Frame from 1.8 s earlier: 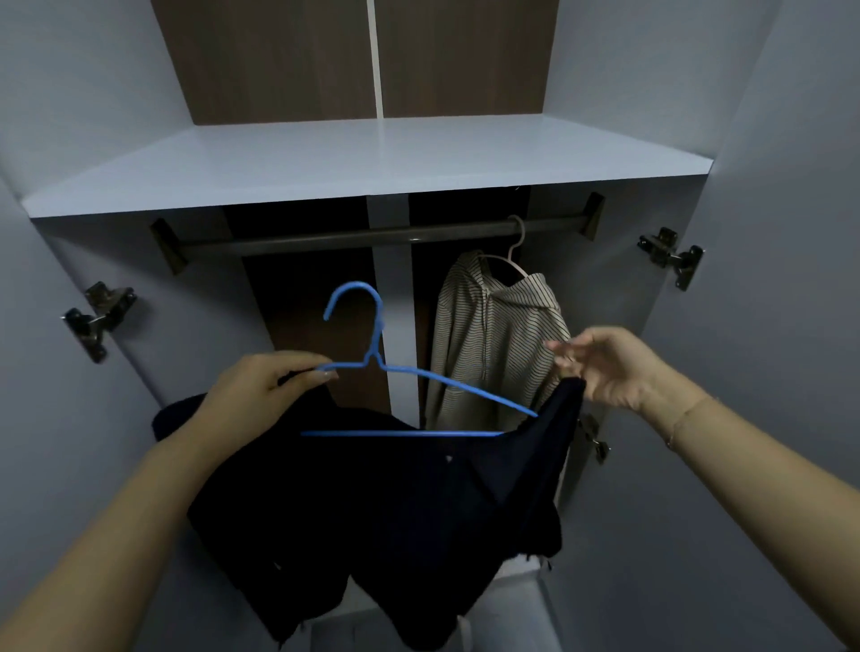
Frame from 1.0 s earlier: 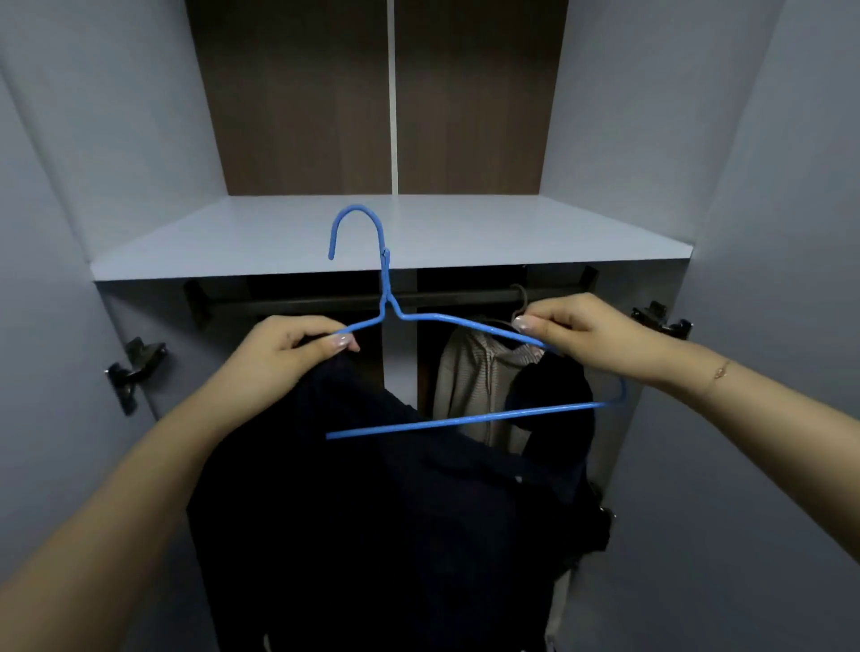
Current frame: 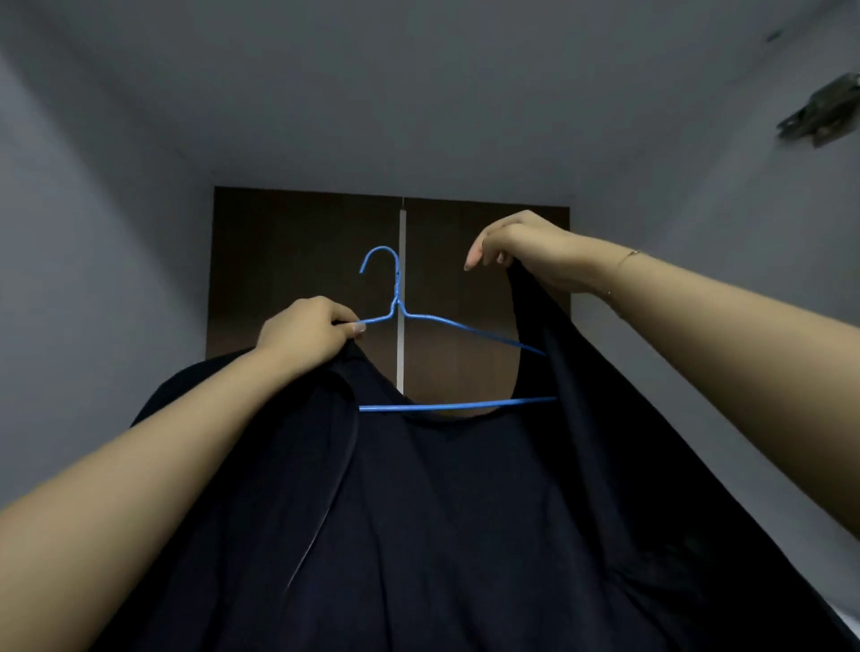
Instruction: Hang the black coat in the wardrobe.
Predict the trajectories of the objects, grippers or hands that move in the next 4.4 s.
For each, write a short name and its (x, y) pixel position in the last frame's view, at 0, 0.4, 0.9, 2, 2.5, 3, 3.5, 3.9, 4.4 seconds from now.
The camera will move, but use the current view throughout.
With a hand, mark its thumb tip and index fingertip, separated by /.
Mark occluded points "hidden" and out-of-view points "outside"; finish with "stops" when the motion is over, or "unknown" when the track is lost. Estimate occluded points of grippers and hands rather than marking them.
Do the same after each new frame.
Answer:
black coat: (443, 524) (413, 540) (414, 616) outside outside outside outside outside outside
blue hanger: (400, 323) (397, 411) (397, 480) (386, 495) stops
left hand: (362, 318)/(364, 330) (370, 424)/(370, 434) (381, 461)/(376, 432) outside outside outside outside outside outside
right hand: (484, 254)/(467, 268) (425, 397)/(419, 405) (422, 462)/(417, 435) outside outside outside outside outside outside

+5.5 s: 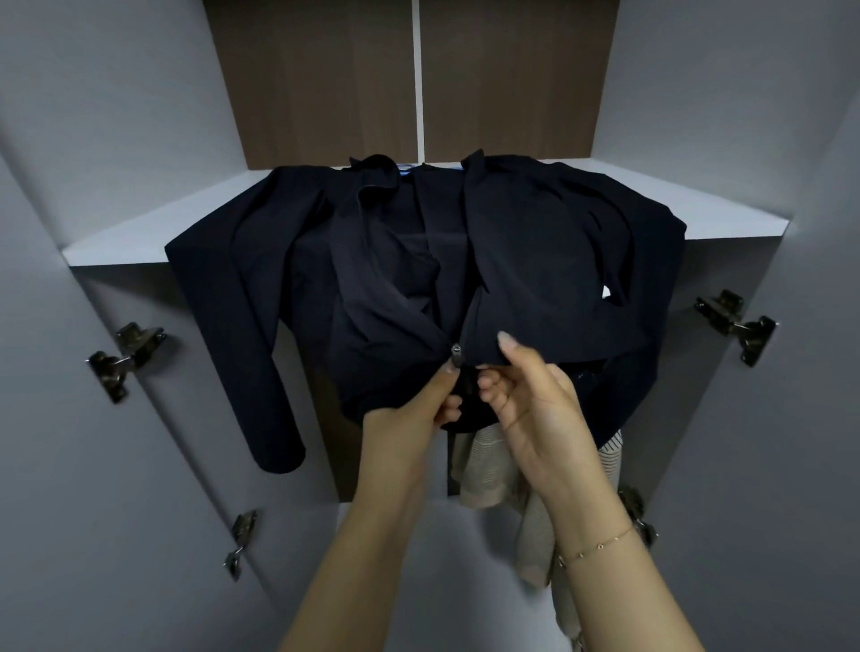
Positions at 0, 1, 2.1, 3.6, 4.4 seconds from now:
left hand: (455, 368)/(458, 382) (437, 364)/(443, 367) (448, 376)/(445, 380) (439, 390)/(453, 393) (446, 381)/(452, 390)
right hand: (499, 336)/(480, 346) (476, 377)/(473, 366) (469, 380)/(473, 366) (447, 411)/(438, 414) (453, 403)/(452, 421)

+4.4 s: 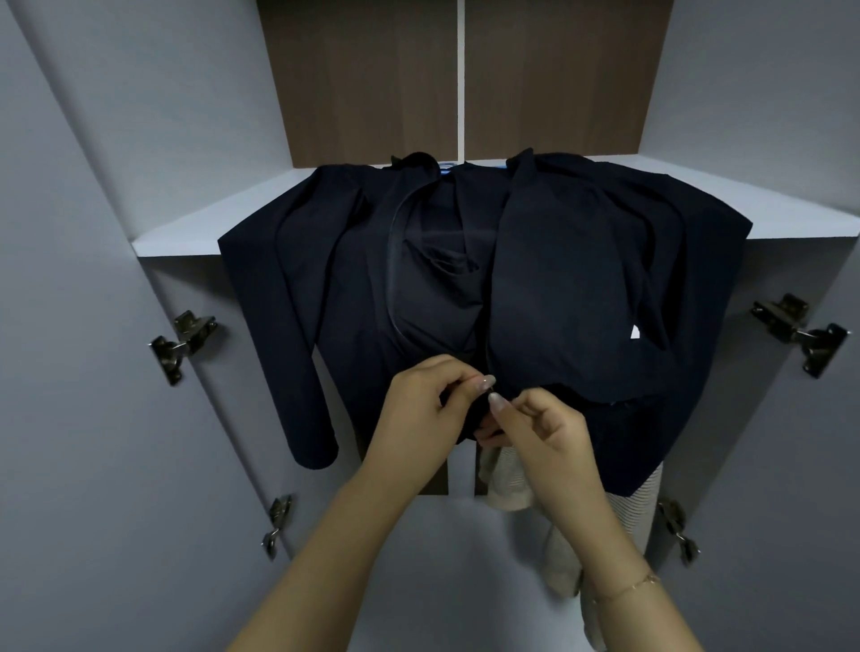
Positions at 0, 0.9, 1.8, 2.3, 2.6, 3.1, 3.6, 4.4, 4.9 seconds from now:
left hand: (484, 378)/(490, 387) (470, 395)/(481, 403) (454, 419)/(451, 422) (479, 396)/(468, 385) (479, 391)/(467, 384) (472, 385)/(464, 379) (480, 386)/(471, 380) (487, 412)/(494, 417) (497, 403)/(503, 388)
right hand: (491, 400)/(488, 418) (520, 383)/(515, 407) (507, 414)/(496, 420) (511, 412)/(502, 405) (506, 410)/(495, 405) (505, 409)/(496, 400) (509, 408)/(500, 395) (513, 401)/(506, 427) (523, 408)/(510, 421)

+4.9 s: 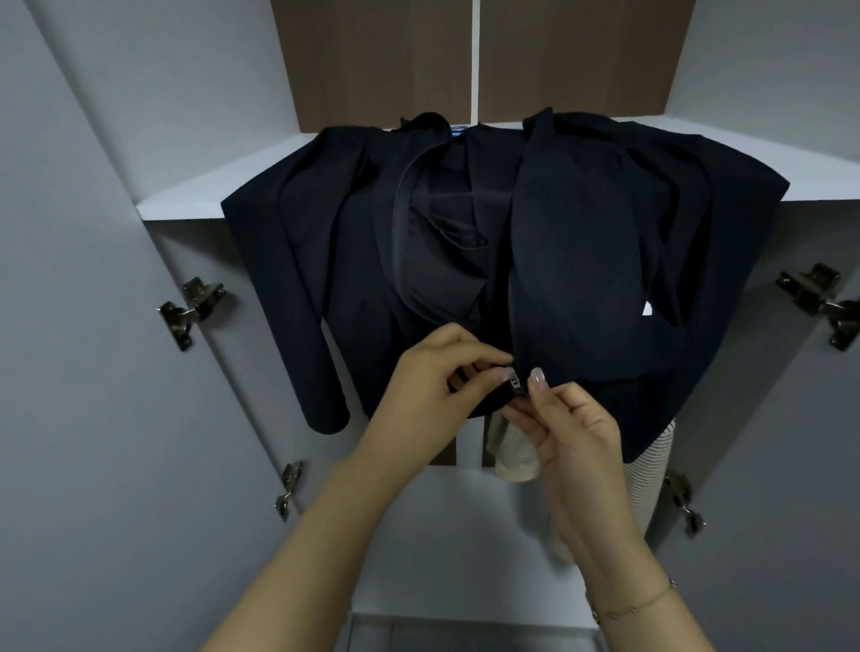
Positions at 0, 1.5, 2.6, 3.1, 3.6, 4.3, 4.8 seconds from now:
black coat: (500, 255) (500, 257) (492, 279) (472, 295) (460, 300) (463, 294) (475, 312)
blue hanger: (458, 130) (458, 130) (458, 130) (458, 130) (458, 130) (458, 130) (505, 119)
left hand: (506, 371)/(512, 356) (468, 279)/(468, 290) (472, 145)/(473, 152) (453, 132)/(456, 135) (459, 136)/(463, 140) (467, 121)/(471, 123) (495, 140)/(496, 141)
right hand: (532, 376)/(519, 389) (506, 390)/(560, 452) (491, 294)/(523, 318) (473, 233)/(492, 247) (463, 153)/(485, 172) (473, 231)/(516, 236) (496, 187)/(523, 209)

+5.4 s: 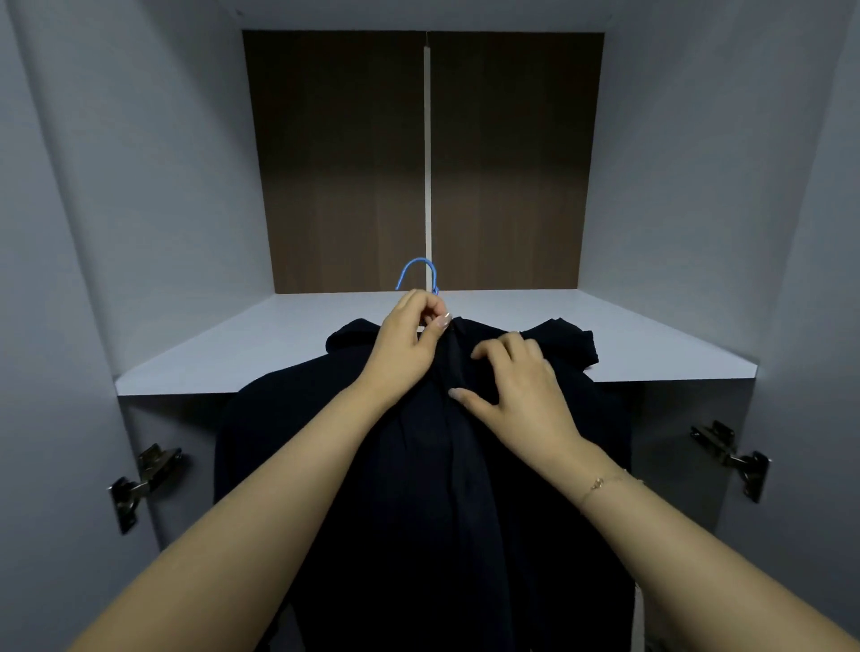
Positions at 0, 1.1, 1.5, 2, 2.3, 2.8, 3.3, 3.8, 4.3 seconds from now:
black coat: (437, 484) outside outside outside outside outside outside outside outside
blue hanger: (427, 285) (497, 567) outside outside outside outside outside outside outside
striped hoodie on pink hanger: (533, 569) (533, 569) (533, 569) (533, 569) (533, 569) (533, 569) (533, 569) (533, 569) (550, 534)
left hand: (443, 317)/(444, 321) (480, 570)/(468, 571) outside outside outside/(478, 642) outside outside (461, 619)/(470, 633) (626, 547)/(589, 517)
right hand: (453, 390)/(473, 361) (479, 493)/(495, 531) (593, 568)/(598, 620) outside outside outside outside outside outside

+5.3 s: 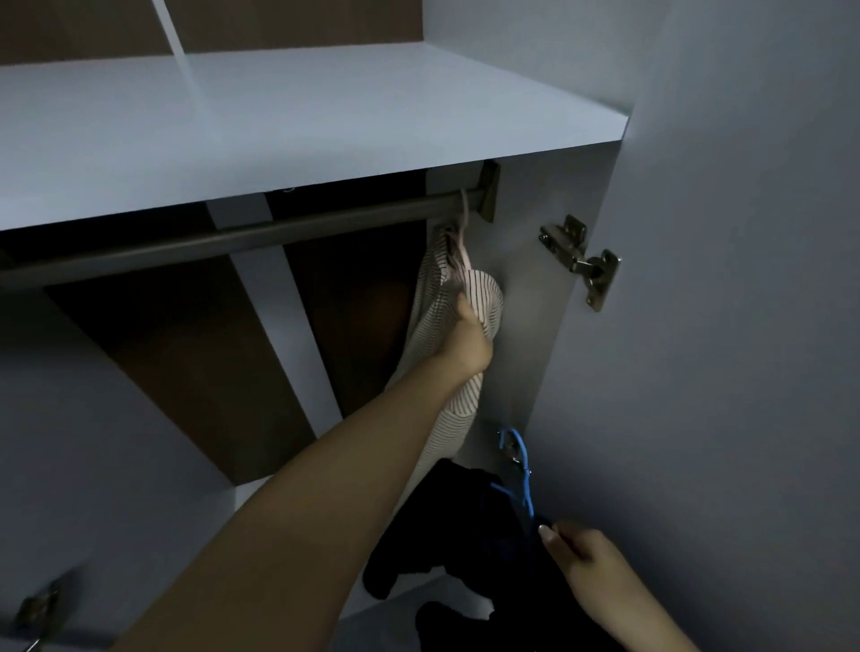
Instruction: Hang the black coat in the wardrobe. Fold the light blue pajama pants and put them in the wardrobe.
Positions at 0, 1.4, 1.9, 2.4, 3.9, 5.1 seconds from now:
black coat: (477, 558) (410, 395) (410, 395) (410, 395) hidden hidden
blue hanger: (524, 491) (426, 241) (426, 241) hidden hidden hidden
striped hoodie on pink hanger: (454, 336) (476, 367) (476, 367) (476, 367) hidden hidden
left hand: (485, 337)/(450, 289) (331, 456)/(330, 406) outside unknown
right hand: (537, 527)/(556, 562) (418, 418)/(438, 366) outside unknown

